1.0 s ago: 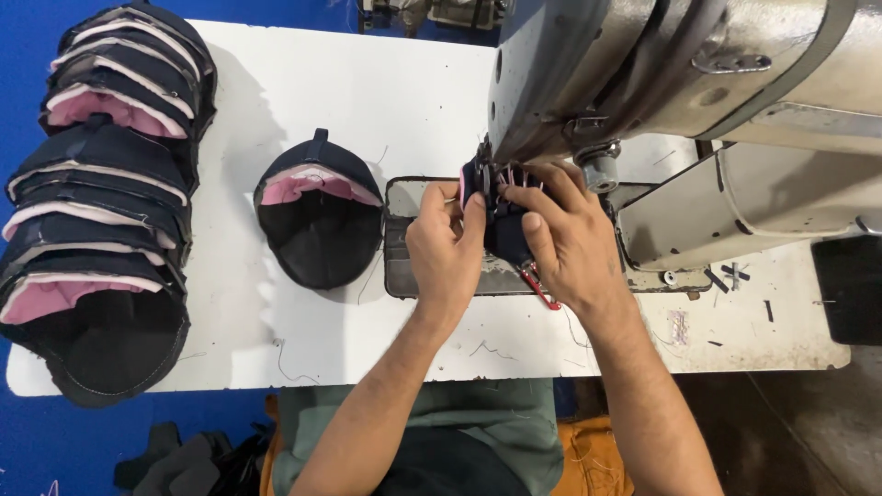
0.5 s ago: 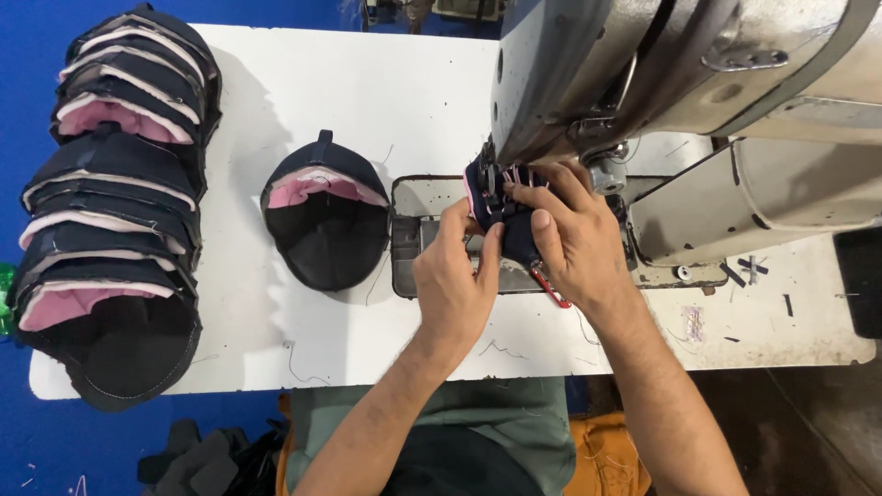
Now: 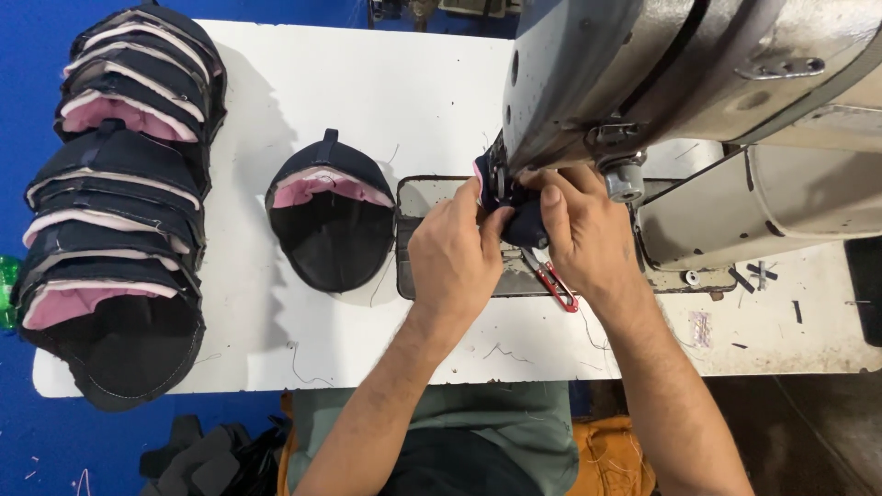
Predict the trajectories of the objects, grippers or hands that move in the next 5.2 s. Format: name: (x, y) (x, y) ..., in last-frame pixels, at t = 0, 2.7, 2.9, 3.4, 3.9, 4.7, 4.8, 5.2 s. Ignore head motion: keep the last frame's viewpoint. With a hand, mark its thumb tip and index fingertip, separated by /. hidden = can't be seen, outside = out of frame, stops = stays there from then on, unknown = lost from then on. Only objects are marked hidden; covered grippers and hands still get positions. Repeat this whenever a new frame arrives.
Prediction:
navy shoe upper with pink lining and laces: (515, 209) (402, 110) (380, 165) (401, 212) (400, 211) (453, 158) stops
navy shoe upper with pink lining and laces: (331, 215) (331, 215) (331, 215) (331, 215) (331, 215) (277, 284) (318, 285) (425, 317)
left hand: (503, 211)/(482, 182) (368, 112)/(346, 115) (343, 195)/(320, 197) (357, 242)/(336, 244) (359, 253)/(340, 248) (348, 302)/(312, 276) (359, 310)/(323, 290) (397, 295)/(406, 278)

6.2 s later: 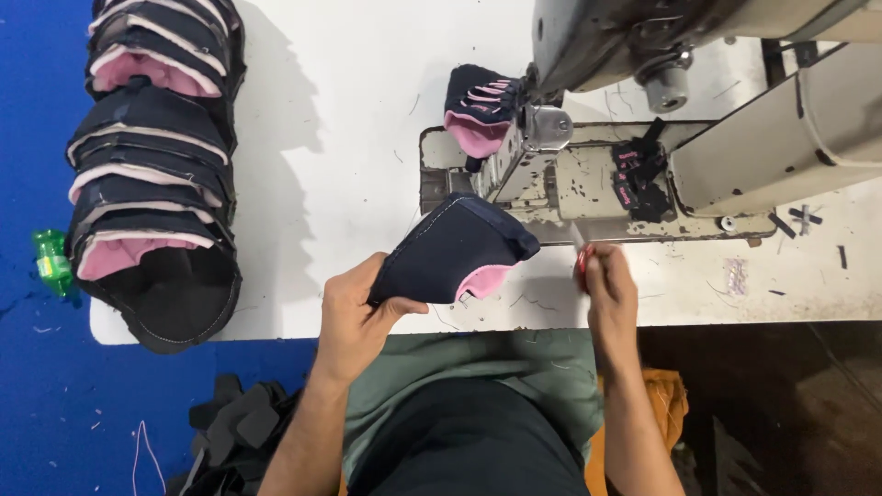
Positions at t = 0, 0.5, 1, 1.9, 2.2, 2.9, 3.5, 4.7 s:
navy shoe upper with pink lining and laces: (452, 254) (470, 268) (471, 273) (471, 269) (469, 268) (467, 266) (471, 276) (439, 297)
red-handled thread snips: (583, 258) (518, 305) hidden hidden hidden hidden hidden hidden
left hand: (425, 292)/(405, 287) (443, 310)/(431, 287) (446, 314)/(437, 294) (445, 304)/(439, 285) (447, 308)/(437, 286) (446, 305)/(435, 286) (460, 320)/(446, 295) (404, 266)/(413, 252)
right hand: (590, 257)/(585, 258) (520, 308)/(523, 321) (504, 304)/(512, 322) (496, 302)/(491, 312) (498, 300)/(492, 314) (498, 299)/(488, 310) (495, 308)/(496, 322) (532, 277)/(531, 271)

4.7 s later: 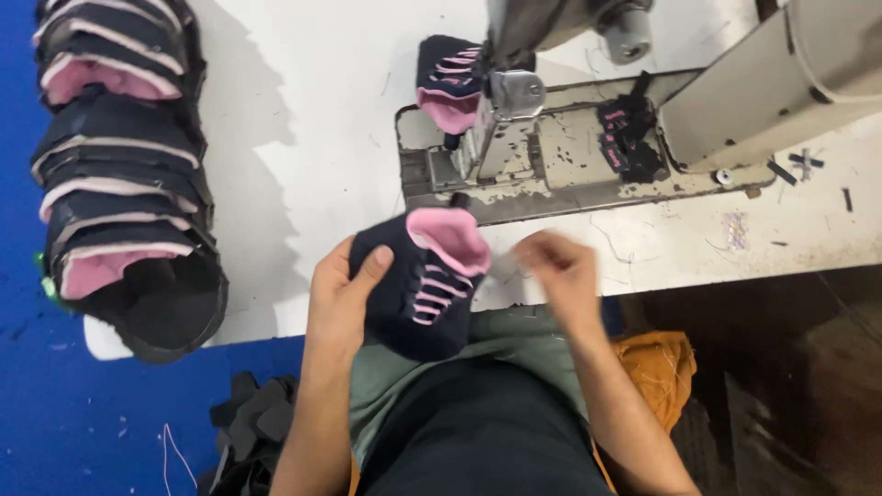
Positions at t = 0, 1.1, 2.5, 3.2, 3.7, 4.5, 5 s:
navy shoe upper with pink lining and laces: (419, 281) (448, 310) (456, 311) (455, 309) (449, 290) (408, 210) (450, 156)
red-handled thread snips: hidden (531, 256) (522, 285) (516, 285) (569, 233) (577, 243) (577, 243)
left hand: (386, 251)/(396, 236) (443, 287)/(447, 248) (455, 283)/(465, 255) (457, 282)/(466, 255) (459, 287)/(455, 244) (410, 162)/(389, 155) (466, 79)/(451, 65)
right hand: (524, 252)/(523, 246) (510, 265)/(504, 260) (522, 292)/(538, 281) (514, 295)/(529, 279) (568, 237)/(576, 229) (448, 224)/(451, 198) (496, 174)/(493, 157)

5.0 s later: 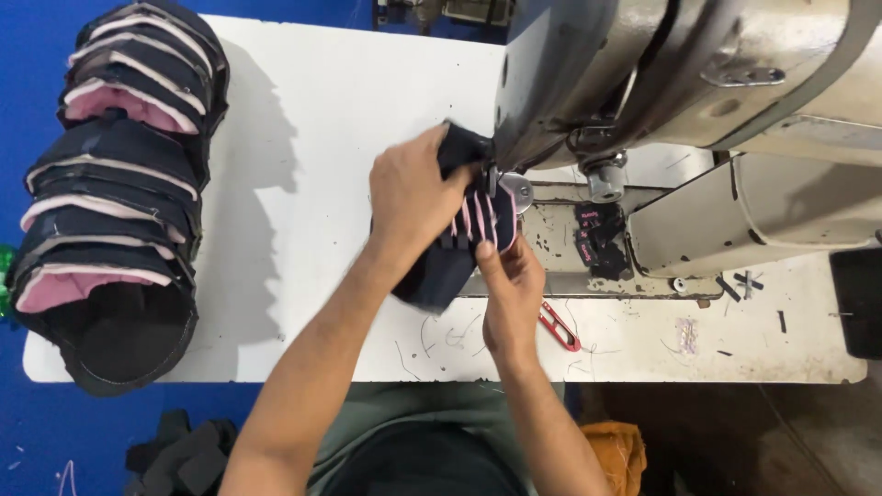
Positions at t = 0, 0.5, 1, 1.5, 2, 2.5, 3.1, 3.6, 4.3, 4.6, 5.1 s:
navy shoe upper with pink lining and laces: (455, 227) (454, 215) (413, 207) (413, 207) (413, 207) (413, 207) (413, 207) (430, 216) (420, 214) (416, 212) (413, 212)
small black label with pink lettering: hidden hidden (585, 241) (465, 308) (460, 331) (457, 334) (481, 253) (460, 224) (481, 215) (476, 215) (482, 211)
left hand: (472, 163)/(461, 149) (421, 173)/(397, 158) (371, 344)/(366, 335) (473, 331)/(458, 311) (453, 333)/(455, 330) (439, 334)/(438, 325) (464, 262)/(472, 254) (448, 217)/(446, 210) (479, 215)/(464, 209) (475, 212)/(461, 211) (477, 212)/(465, 204)
right hand: (487, 245)/(485, 229) (498, 272)/(510, 245) (583, 247)/(592, 242) (474, 332)/(473, 313) (473, 323)/(471, 322) (467, 339)/(469, 340) (485, 248)/(488, 221) (470, 232)/(469, 225) (466, 238)/(470, 218) (474, 238)/(473, 219) (487, 223)/(476, 216)

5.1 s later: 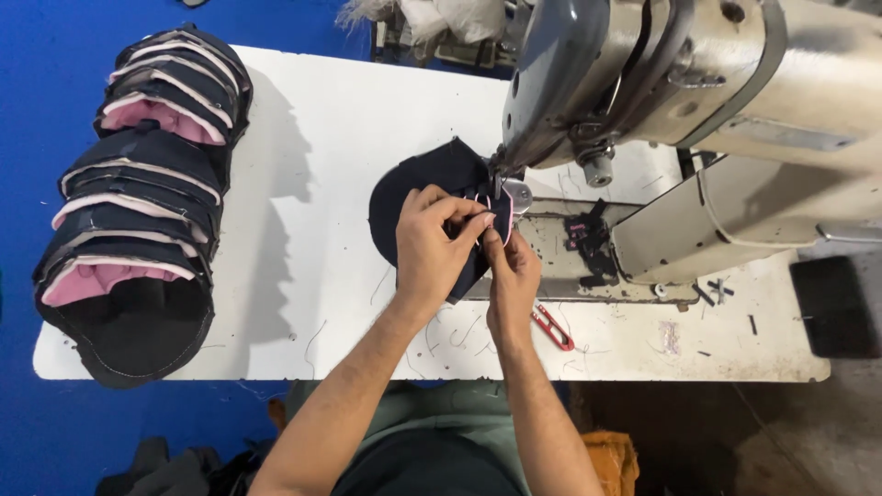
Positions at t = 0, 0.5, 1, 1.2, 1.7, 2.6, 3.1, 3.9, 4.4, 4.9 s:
navy shoe upper with pink lining and laces: (438, 212) (433, 209) (465, 202) (471, 202) (471, 207) (476, 211) (473, 213) (467, 195) (466, 187) (468, 181)
left hand: (487, 219)/(478, 212) (486, 214)/(474, 212) (482, 212)/(450, 168) (484, 213)/(453, 167) (483, 217)/(456, 162) (484, 213)/(457, 155) (482, 215)/(457, 155) (476, 205)/(449, 144) (475, 192)/(446, 136) (474, 188)/(448, 129)
right hand: (493, 233)/(482, 228) (490, 233)/(478, 228) (493, 231)/(481, 232) (495, 229)/(482, 229) (495, 229)/(482, 228) (730, 248)/(787, 235) (502, 234)/(492, 268) (499, 218)/(491, 250) (518, 248)/(510, 232) (712, 257)/(779, 228)

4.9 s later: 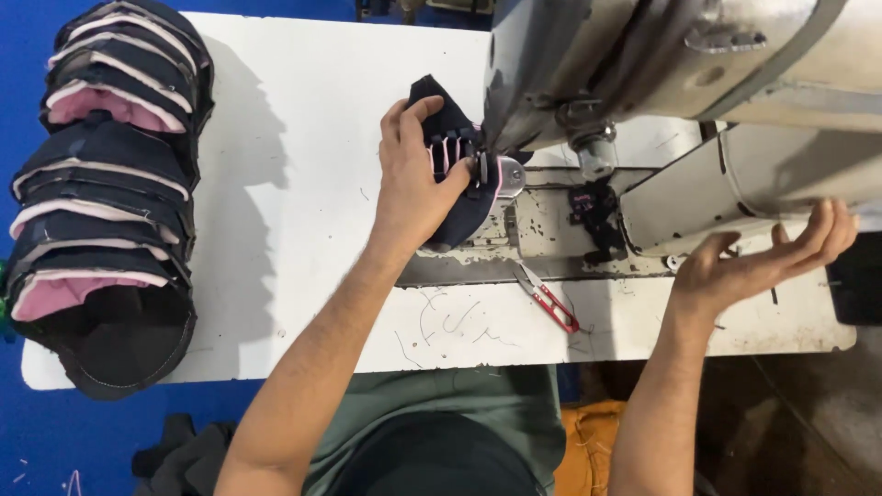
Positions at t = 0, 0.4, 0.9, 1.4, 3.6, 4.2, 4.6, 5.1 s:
navy shoe upper with pink lining and laces: hidden hidden hidden outside (453, 61) stops
navy shoe upper with pink lining and laces: (455, 165) (450, 178) (450, 178) (450, 178) (441, 239) (461, 249) (486, 242) (505, 232)
red-handled thread snips: (549, 299) (546, 296) (557, 236) hidden (544, 263) hidden hidden hidden
left hand: (466, 168)/(434, 102) (492, 92)/(494, 77) (555, 27)/(569, 15) outside (462, 186)/(465, 183) (464, 185)/(466, 192) (463, 184)/(457, 187) (468, 192)/(462, 197)
right hand: (741, 235)/(825, 205) (548, 305)/(561, 278) (548, 241)/(536, 250) (515, 151)/(513, 168) outside/(868, 124) (473, 241)/(483, 208) (495, 206)/(499, 187) (510, 194)/(531, 166)

